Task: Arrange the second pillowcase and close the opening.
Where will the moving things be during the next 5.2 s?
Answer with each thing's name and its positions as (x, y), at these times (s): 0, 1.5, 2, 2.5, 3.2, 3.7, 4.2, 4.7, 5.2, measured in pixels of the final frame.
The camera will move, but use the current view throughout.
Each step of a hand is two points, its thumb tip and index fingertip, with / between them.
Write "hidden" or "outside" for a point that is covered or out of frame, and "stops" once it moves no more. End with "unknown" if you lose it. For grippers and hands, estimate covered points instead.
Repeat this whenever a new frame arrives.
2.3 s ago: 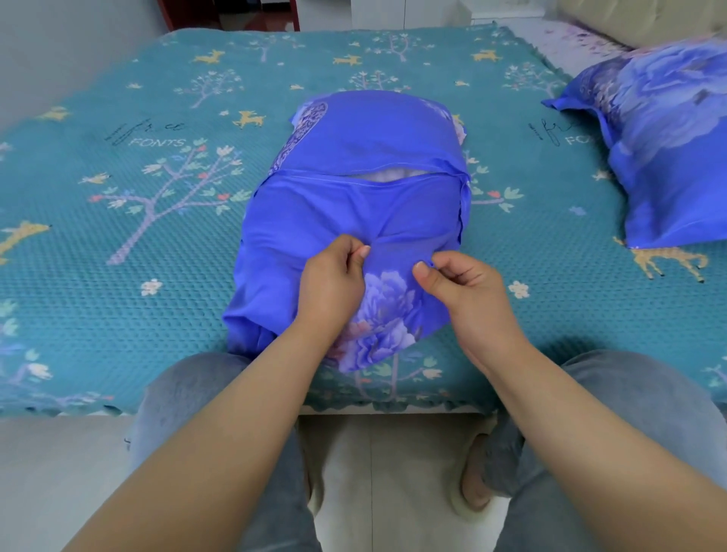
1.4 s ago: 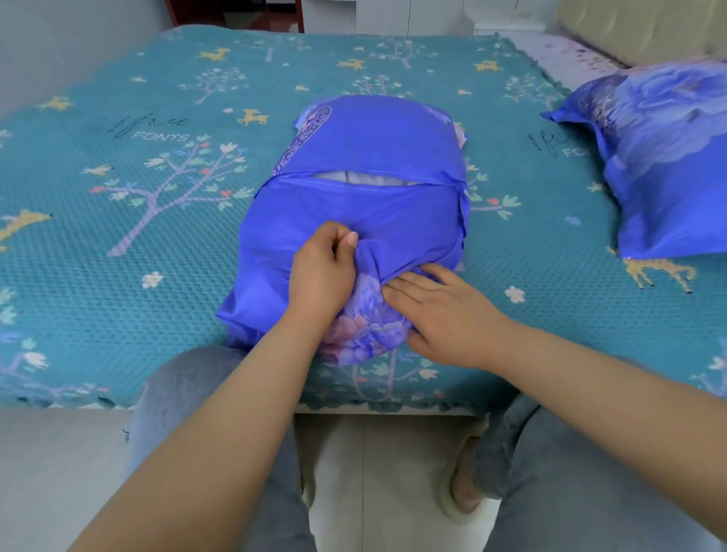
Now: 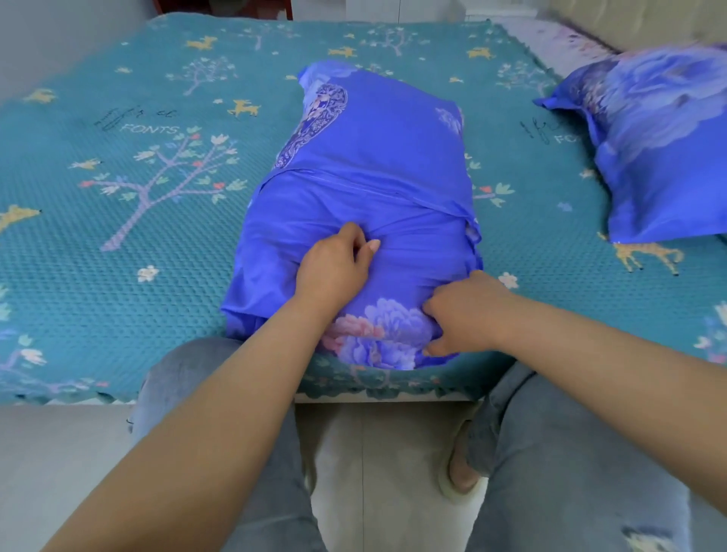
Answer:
pillow in blue floral pillowcase: (363, 205) (436, 187) (427, 188) (441, 185) (423, 188) (425, 192) (428, 194) (428, 198) (411, 193)
left hand: (373, 240)/(359, 241) (384, 266)/(361, 230) (367, 256)/(359, 259) (380, 210)/(376, 211) (401, 256)/(386, 272) (411, 243)/(402, 246) (400, 311)/(406, 279) (401, 311)/(412, 290) (378, 347)/(388, 323)
right hand: (420, 343)/(433, 314) (500, 211)/(511, 195) (397, 272)/(409, 258) (400, 262)/(411, 245) (429, 244)/(434, 252) (442, 243)/(447, 253) (423, 254)/(449, 273) (434, 220)/(444, 219) (472, 155)/(478, 162)

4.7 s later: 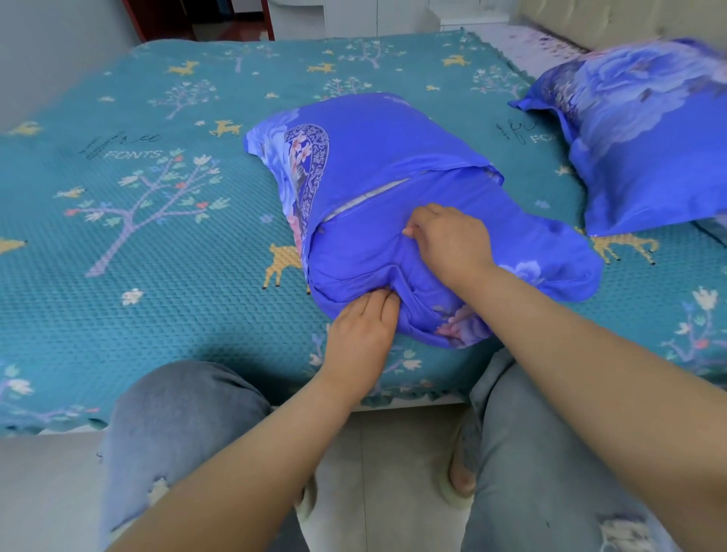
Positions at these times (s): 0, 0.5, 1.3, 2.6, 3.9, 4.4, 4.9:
pillow in blue floral pillowcase: (400, 205) (383, 201) (381, 200) (367, 210) (361, 205) stops
left hand: (381, 317)/(391, 296) (362, 354)/(369, 330) (347, 307)/(357, 299) (359, 211)/(355, 203) (339, 186)/(315, 177) (310, 167)/(305, 163) (310, 173)/(305, 166)
right hand: (407, 226)/(418, 224) (439, 161)/(446, 167) (439, 177)/(455, 177) (403, 201)/(414, 196) (389, 192)/(392, 178) (413, 163)/(418, 164) (421, 170)/(433, 171)

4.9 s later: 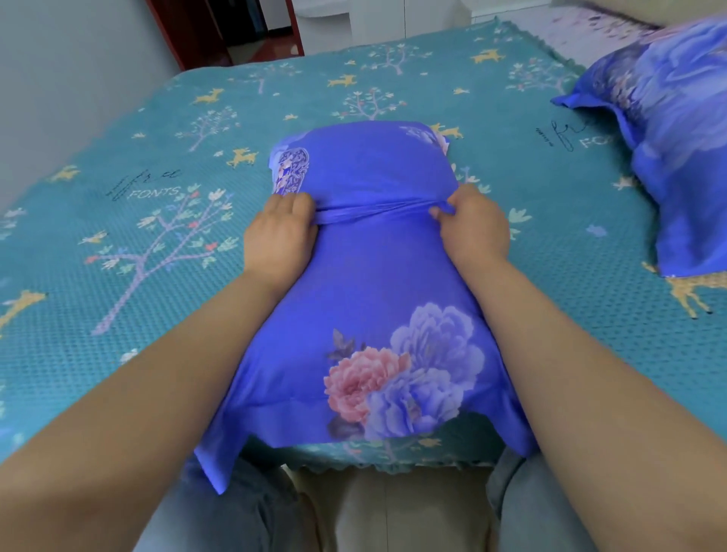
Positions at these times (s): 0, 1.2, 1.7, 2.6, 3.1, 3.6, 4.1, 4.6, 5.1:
pillow in blue floral pillowcase: (366, 250) (361, 255) (364, 258) (371, 270) (368, 277) (379, 263) (364, 273) (357, 274) (356, 281)
left hand: (305, 220)/(300, 213) (303, 235)/(304, 225) (282, 209)/(285, 195) (339, 267)/(313, 245) (302, 269)/(285, 247) (254, 246)/(264, 238) (229, 288)/(231, 296) (212, 323)/(214, 311) (320, 326)/(272, 289)
right hand: (436, 209)/(451, 207) (410, 196)/(417, 212) (406, 226)/(425, 201) (403, 273)/(428, 237) (434, 259)/(440, 239) (498, 242)/(502, 230) (504, 255)/(518, 257) (528, 284)/(529, 269) (436, 324)/(481, 289)

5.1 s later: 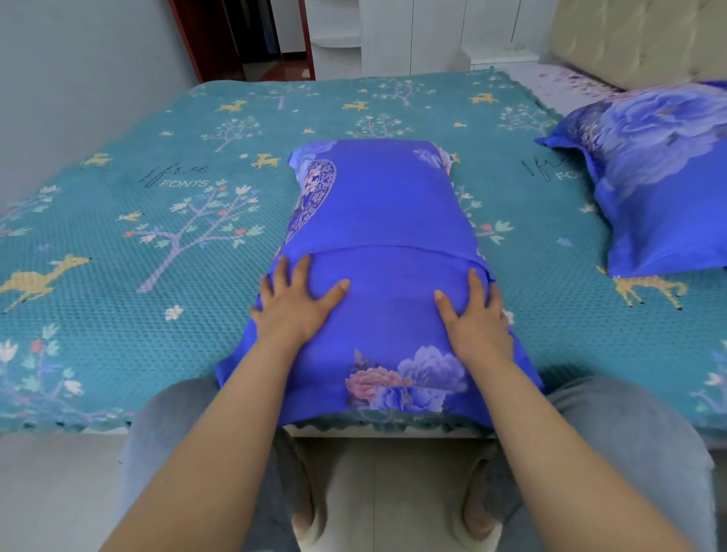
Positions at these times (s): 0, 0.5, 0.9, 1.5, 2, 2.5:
pillow in blue floral pillowcase: (377, 256) (381, 256) (360, 146) (363, 216) (357, 218) (476, 148)
left hand: (349, 286)/(308, 259) (312, 272)/(310, 271) (391, 73)/(424, 14) (370, 245)/(369, 220) (292, 249)/(277, 267) (438, 189)/(411, 172)
right hand: (437, 293)/(472, 272) (447, 310)/(490, 287) (370, 262)/(384, 229) (369, 240)/(383, 215) (364, 233)/(409, 264) (556, 112)/(546, 103)

